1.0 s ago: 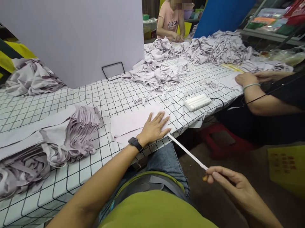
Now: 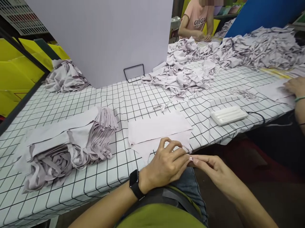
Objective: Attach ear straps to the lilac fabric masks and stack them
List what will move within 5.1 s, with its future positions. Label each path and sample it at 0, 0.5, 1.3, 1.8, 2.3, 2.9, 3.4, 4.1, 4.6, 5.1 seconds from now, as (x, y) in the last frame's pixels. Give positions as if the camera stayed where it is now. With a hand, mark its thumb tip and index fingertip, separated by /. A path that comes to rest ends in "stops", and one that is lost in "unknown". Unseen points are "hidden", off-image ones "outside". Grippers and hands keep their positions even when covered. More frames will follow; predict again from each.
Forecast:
lilac fabric piece with straps: (160, 133) (160, 131) (161, 127) (160, 127) (158, 126) (158, 128) (160, 132) (159, 137) (157, 137) (158, 134)
small orange-handled tool: hidden hidden hidden (184, 141) (184, 139) (183, 139) hidden hidden hidden (168, 172)
left hand: (188, 160)/(191, 159) (183, 152)/(185, 156) (171, 136)/(172, 137) (173, 132)/(173, 136) (172, 131)/(172, 135) (173, 133)/(171, 139) (147, 140)/(151, 137) (154, 153)/(152, 143) (161, 181)/(174, 176) (162, 172)/(165, 172)
right hand: (188, 159)/(179, 161) (186, 156)/(180, 157) (180, 134)/(182, 142) (175, 127)/(179, 136) (175, 125)/(180, 134) (169, 128)/(178, 137) (158, 170)/(159, 173) (181, 223)/(178, 211) (164, 168)/(166, 165) (160, 164)/(161, 165)

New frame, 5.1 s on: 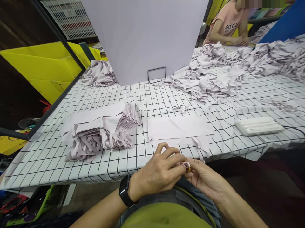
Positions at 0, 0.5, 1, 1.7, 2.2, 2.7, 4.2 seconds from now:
lilac fabric piece with straps: (180, 132) (181, 130) (180, 129) (177, 128) (176, 125) stops
small orange-handled tool: (189, 169) (185, 168) (185, 169) (181, 157) (178, 149) hidden hidden
left hand: (182, 168)/(185, 169) (182, 164)/(183, 165) (171, 165)/(175, 171) (171, 155)/(173, 154) (166, 137)/(168, 139) (168, 136)/(170, 139) (167, 140)/(168, 144)
right hand: (182, 159)/(180, 161) (176, 163)/(179, 162) (176, 160)/(176, 164) (172, 158)/(172, 164) (173, 137)/(175, 144) (170, 132)/(173, 137) (168, 140)/(174, 148)

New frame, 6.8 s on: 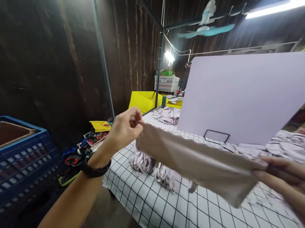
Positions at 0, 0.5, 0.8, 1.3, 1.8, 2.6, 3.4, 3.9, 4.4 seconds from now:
lilac fabric piece with straps: (195, 161) (159, 148) (165, 147) (162, 143) stops
lilac fabric piece with straps: hidden hidden hidden (271, 167) (260, 161) (265, 194) (267, 215) (236, 205) (242, 196)
left hand: (141, 127)/(142, 123) (139, 133)/(142, 131) (144, 136)/(147, 133) (178, 145)/(183, 143) (231, 178)/(238, 176) (261, 178)/(255, 181) (211, 183)/(212, 181) (224, 183)/(221, 176) (236, 186)/(239, 177)

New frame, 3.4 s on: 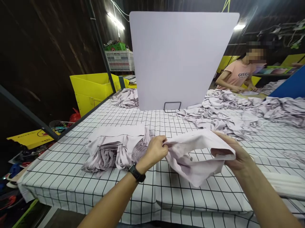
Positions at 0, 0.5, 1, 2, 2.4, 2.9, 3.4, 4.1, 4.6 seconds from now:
lilac fabric piece with straps: (198, 155) (180, 159) (183, 152) (185, 162) (185, 160) (185, 159) (165, 139) (177, 154) (187, 151)
left hand: (166, 150)/(166, 148) (172, 147)/(171, 141) (180, 145)/(182, 137) (175, 167)/(179, 164) (179, 165)/(180, 169) (180, 142)/(182, 144) (159, 120)/(157, 120) (173, 152)/(174, 141) (165, 134)/(164, 137)
right hand: (206, 134)/(209, 134) (197, 142)/(197, 146) (194, 138)/(197, 149) (194, 160)/(192, 155) (194, 163)/(190, 163) (193, 152)/(185, 147) (234, 138)/(225, 134) (179, 140)/(180, 142) (207, 146)/(208, 145)

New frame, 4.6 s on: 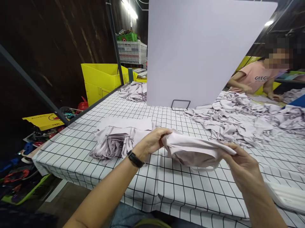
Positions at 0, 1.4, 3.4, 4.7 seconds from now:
lilac fabric piece with straps: (195, 151) (187, 155) (228, 136) outside
left hand: (174, 131)/(173, 135) (226, 127)/(214, 130) (176, 104)/(173, 104) (171, 134)/(180, 126)
right hand: (218, 148)/(218, 147) (202, 126)/(194, 123) outside/(296, 131) outside

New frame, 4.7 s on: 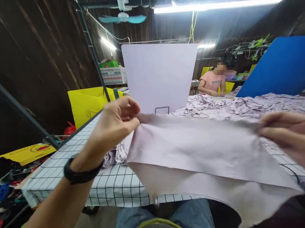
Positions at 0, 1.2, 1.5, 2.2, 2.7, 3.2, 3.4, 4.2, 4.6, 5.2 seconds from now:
lilac fabric piece with straps: (203, 158) (173, 158) (171, 159) (173, 158) (177, 157) (177, 157) (177, 156) stops
small orange-handled tool: hidden hidden hidden outside outside (208, 201) (202, 191) (200, 175) (197, 169) (197, 169)
left hand: (139, 122)/(141, 115) (206, 175)/(205, 162) (206, 174)/(204, 161) (205, 173)/(204, 160) (193, 175)/(199, 176) (197, 179)/(198, 180) (195, 174)/(195, 177) (187, 163)/(188, 166) (189, 162)/(190, 166) (189, 160)/(189, 166)
right hand: (237, 132)/(240, 130) (206, 189)/(206, 202) (223, 225)/outside outside (214, 190)/(205, 187) (199, 182)/(195, 189) (196, 178)/(193, 183) (193, 160)/(195, 170) (191, 155)/(194, 167) (191, 155)/(193, 165)

